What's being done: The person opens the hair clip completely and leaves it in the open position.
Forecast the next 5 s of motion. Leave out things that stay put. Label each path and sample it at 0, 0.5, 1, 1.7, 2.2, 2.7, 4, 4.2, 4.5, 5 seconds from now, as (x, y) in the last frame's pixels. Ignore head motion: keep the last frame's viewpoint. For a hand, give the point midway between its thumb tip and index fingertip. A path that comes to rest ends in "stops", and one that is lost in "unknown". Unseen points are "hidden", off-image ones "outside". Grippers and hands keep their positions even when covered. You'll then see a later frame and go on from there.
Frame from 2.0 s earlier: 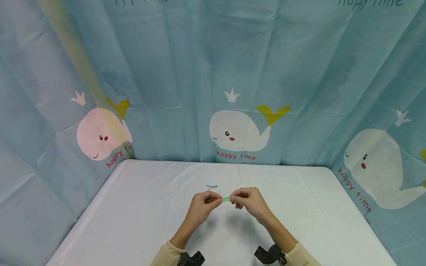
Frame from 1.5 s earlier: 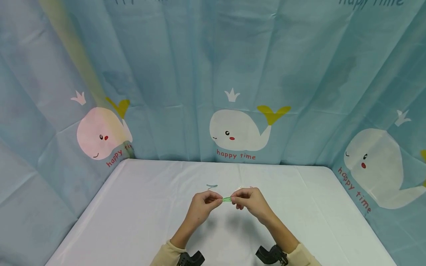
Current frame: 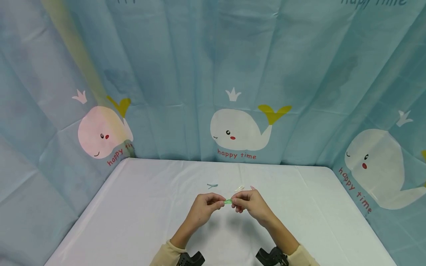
green hair clip: (228, 202) (230, 201) (229, 199) (230, 197) (229, 198) (229, 199) (227, 199) (228, 199) (226, 200) (219, 204)
left hand: (221, 203) (223, 203) (222, 200) (223, 199) (221, 200) (220, 201) (218, 201) (218, 201) (217, 203) (209, 207)
right hand: (227, 203) (229, 202) (228, 199) (229, 198) (229, 198) (229, 199) (227, 199) (228, 200) (226, 201) (218, 205)

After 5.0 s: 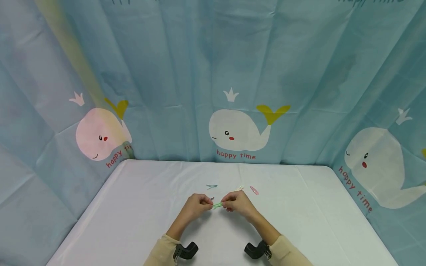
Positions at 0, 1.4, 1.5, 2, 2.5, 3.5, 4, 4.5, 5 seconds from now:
green hair clip: (218, 205) (209, 215) (209, 215) (209, 215) (209, 215) hidden hidden hidden hidden
left hand: (208, 208) (199, 214) (199, 213) (207, 204) (214, 199) (227, 191) (229, 194) stops
right hand: (217, 206) (212, 214) (213, 212) (218, 204) (227, 194) (240, 185) (239, 186) (238, 188) (239, 190)

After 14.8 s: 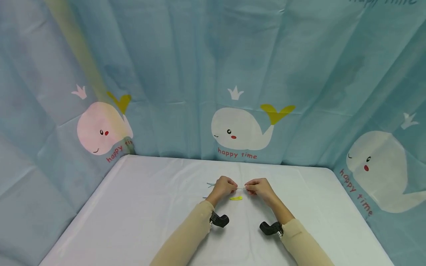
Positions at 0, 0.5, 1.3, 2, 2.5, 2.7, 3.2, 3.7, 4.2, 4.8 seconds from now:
left hand: (234, 190) (231, 192) (229, 196) (227, 200) (228, 201) (228, 202) (230, 202) (231, 200) (233, 201) (236, 202)
right hand: (243, 188) (240, 190) (243, 191) (239, 198) (238, 200) (238, 202) (239, 202) (239, 199) (241, 200) (243, 203)

